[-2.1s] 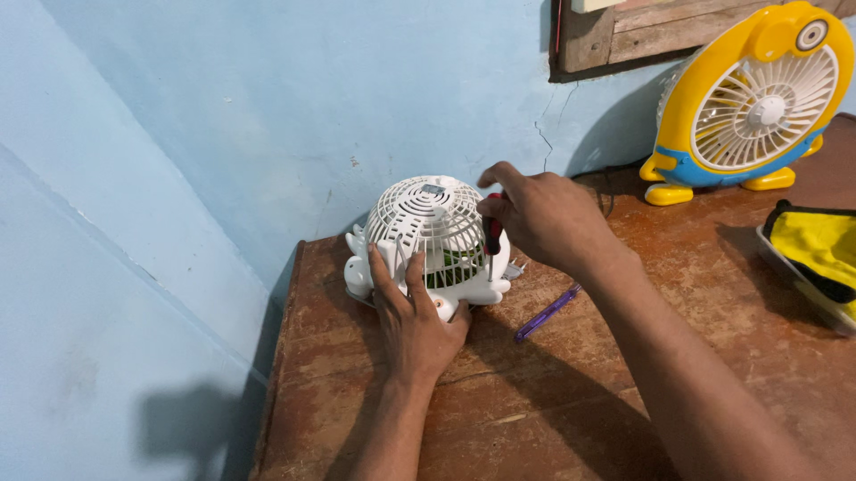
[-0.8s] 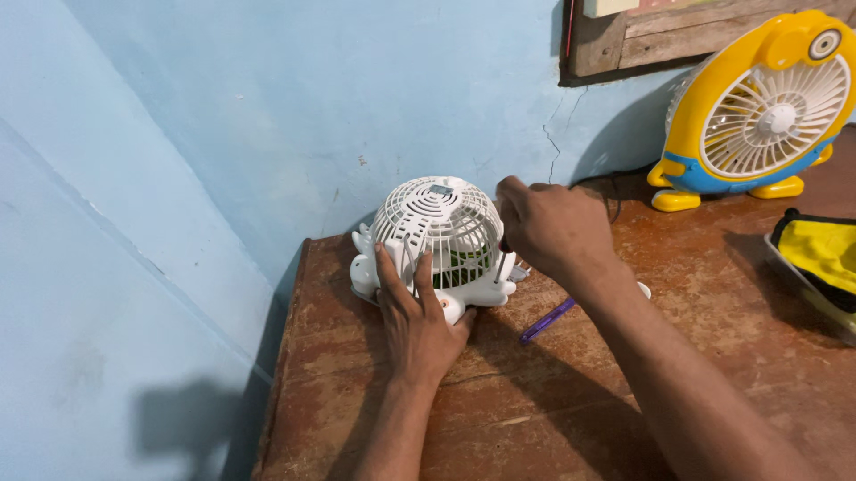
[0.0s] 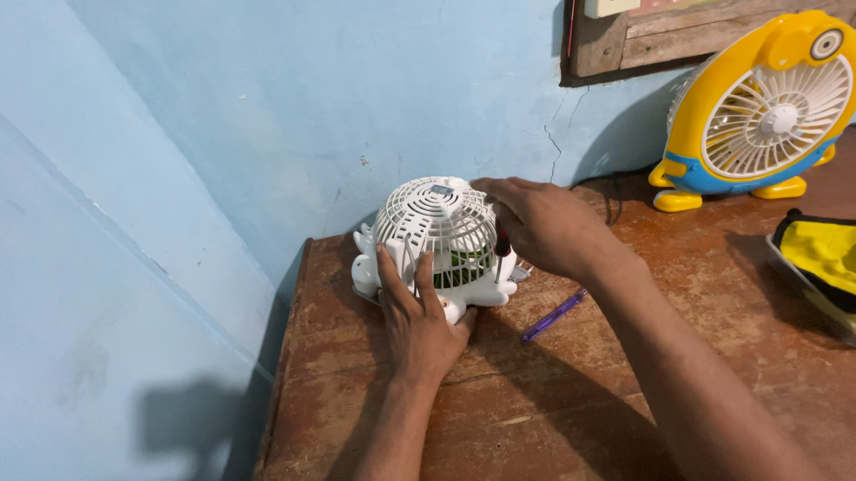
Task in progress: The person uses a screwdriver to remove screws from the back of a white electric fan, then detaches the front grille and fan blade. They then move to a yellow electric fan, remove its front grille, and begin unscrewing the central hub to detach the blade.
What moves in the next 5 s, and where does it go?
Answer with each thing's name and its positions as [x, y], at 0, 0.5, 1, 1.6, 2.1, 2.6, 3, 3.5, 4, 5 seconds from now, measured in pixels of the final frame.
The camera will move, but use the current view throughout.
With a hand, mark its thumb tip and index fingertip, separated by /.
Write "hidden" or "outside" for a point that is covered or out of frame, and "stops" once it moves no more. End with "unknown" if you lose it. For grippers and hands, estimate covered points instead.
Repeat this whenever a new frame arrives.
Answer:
red and black screwdriver: [503, 243] [509, 245] [507, 244] [535, 244] [534, 242] [524, 237] [511, 240] [521, 223] [546, 226] [625, 223]
left hand: [474, 316]/[419, 251] [469, 313]/[420, 251] [473, 313]/[422, 249] [463, 312]/[421, 248] [467, 315]/[423, 251] [473, 312]/[424, 248] [470, 307]/[464, 244] [467, 296]/[480, 223] [479, 304]/[461, 227] [475, 288]/[462, 256]
right hand: [492, 199]/[486, 188] [487, 204]/[527, 212] [489, 217]/[501, 218] [484, 219]/[508, 209] [487, 218]/[526, 212] [486, 220]/[519, 206] [485, 220]/[511, 209] [483, 227]/[500, 213] [489, 195]/[525, 220] [606, 167]/[599, 194]

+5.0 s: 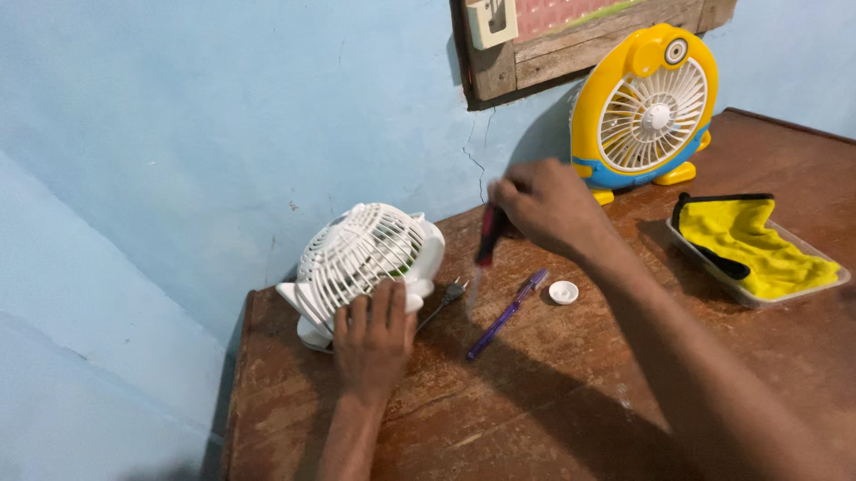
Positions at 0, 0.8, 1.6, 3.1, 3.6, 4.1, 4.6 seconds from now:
white fan with green grille: [364, 267] [337, 274] [365, 267] [401, 259] [409, 256] [412, 261] [406, 262]
red and black screwdriver: [487, 246] [535, 375] stops
round white hub cap: [563, 291] hidden [475, 264] [448, 280] [460, 277] [461, 287] [453, 290]
left hand: [412, 314]/[394, 286] [265, 321]/[266, 316] [359, 307]/[294, 299] [402, 323]/[340, 304] [411, 323]/[351, 310] stops
right hand: [498, 188]/[499, 212] [546, 293]/[545, 246] [482, 256]/[460, 239] [446, 290]/[456, 267] [445, 287]/[461, 273] [460, 290]/[476, 299] [455, 309]/[473, 275]

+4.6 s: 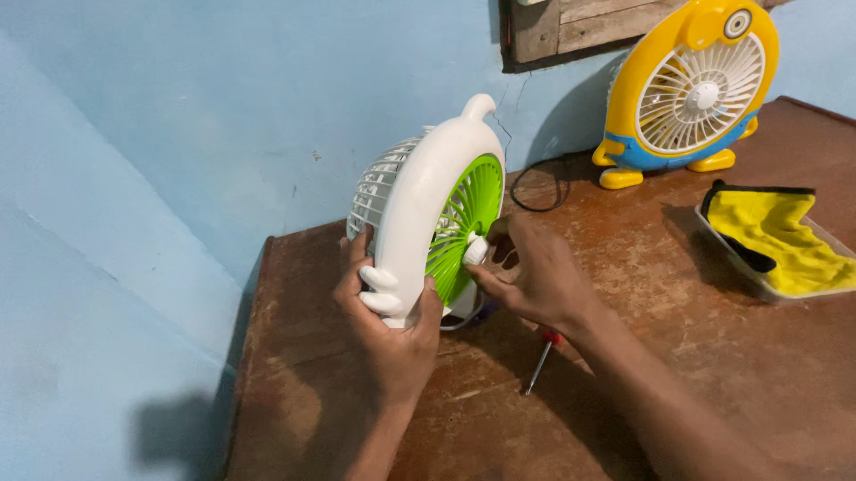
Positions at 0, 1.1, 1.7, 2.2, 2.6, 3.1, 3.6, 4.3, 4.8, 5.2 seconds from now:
round white hub cap: [476, 251] [481, 241] [481, 240] [478, 241] [485, 240] [492, 242] [489, 238] [479, 241] stops
right hand: [475, 272]/[496, 240] [481, 241]/[499, 244] [485, 257]/[504, 229] [475, 261]/[494, 231] [485, 235]/[496, 260] [492, 260]/[488, 255] [479, 251]/[501, 223] [482, 264]/[486, 225] [478, 253]/[491, 235] [478, 245]/[503, 246]

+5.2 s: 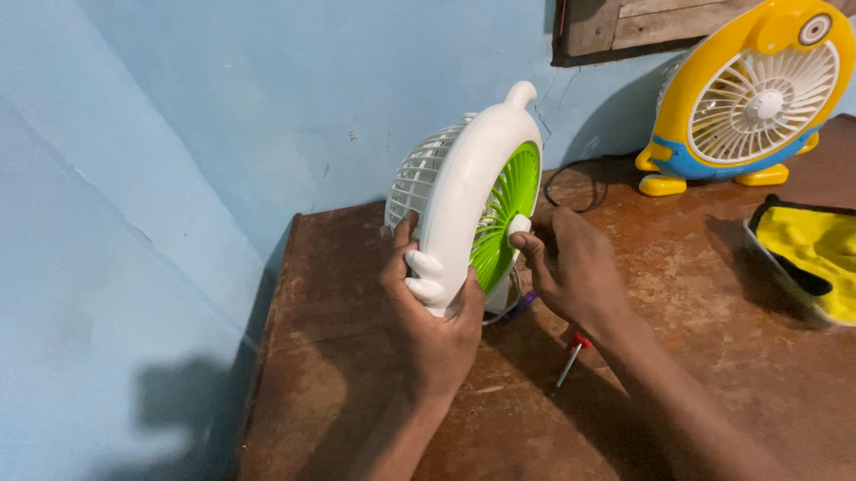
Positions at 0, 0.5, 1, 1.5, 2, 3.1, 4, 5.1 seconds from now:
right hand: [517, 237]/[542, 241] [542, 215]/[534, 253] [517, 251]/[534, 216] [514, 250]/[529, 211] [525, 223]/[522, 239] [514, 245]/[528, 215] [523, 215]/[527, 222] [510, 242]/[528, 207]

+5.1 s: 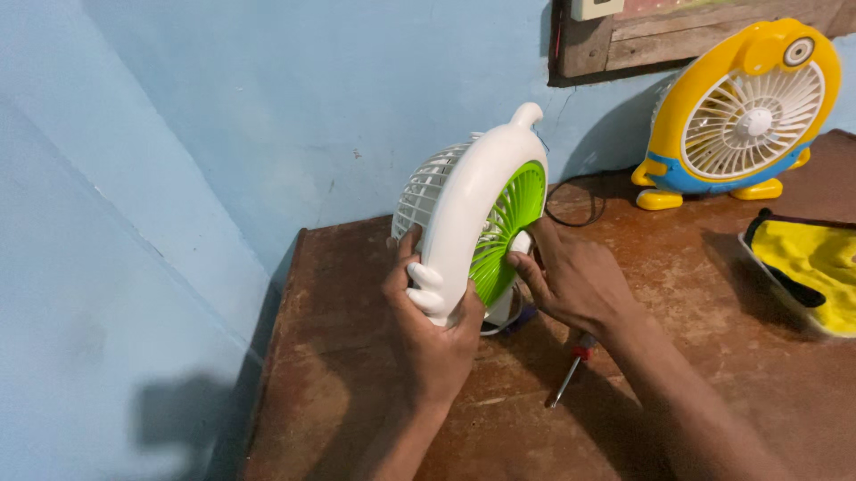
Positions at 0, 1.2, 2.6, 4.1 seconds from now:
left hand: [472, 285]/[415, 252] [478, 287]/[425, 256] [482, 291]/[429, 259] [484, 292]/[434, 257]
right hand: [511, 255]/[528, 222] [541, 227]/[527, 274] [518, 264]/[534, 230] [539, 243]/[539, 276]

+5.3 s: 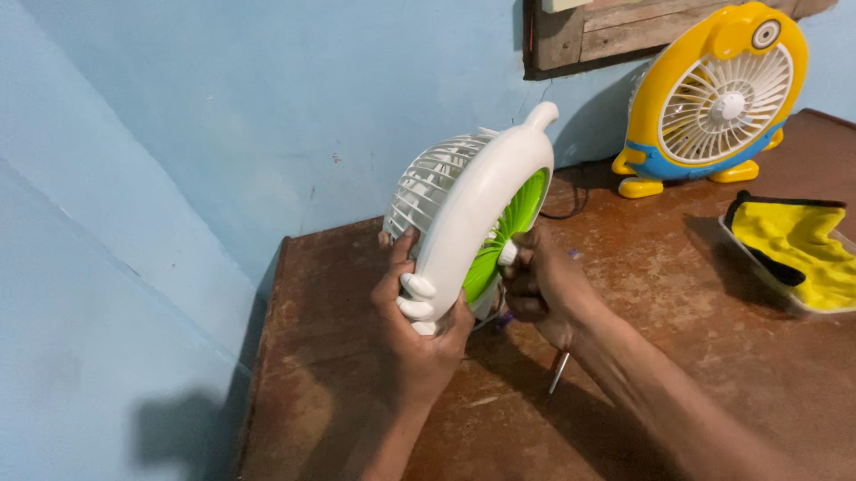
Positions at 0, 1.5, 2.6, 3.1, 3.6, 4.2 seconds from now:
white fan with green grille: [471, 220] [472, 219] [472, 219] [431, 214] [496, 144] [683, 111]
round white hub cap: [508, 253] [506, 250] [505, 249] [467, 229] [533, 185] [685, 165]
left hand: [463, 295]/[408, 262] [463, 295]/[413, 262] [462, 295]/[408, 264] [405, 277]/[340, 259] [418, 245]/[335, 208] [458, 235]/[451, 191]
right hand: [533, 235]/[528, 266] [521, 236]/[522, 267] [520, 232]/[511, 258] [557, 219]/[546, 219] [627, 155]/[599, 103] outside/[842, 81]

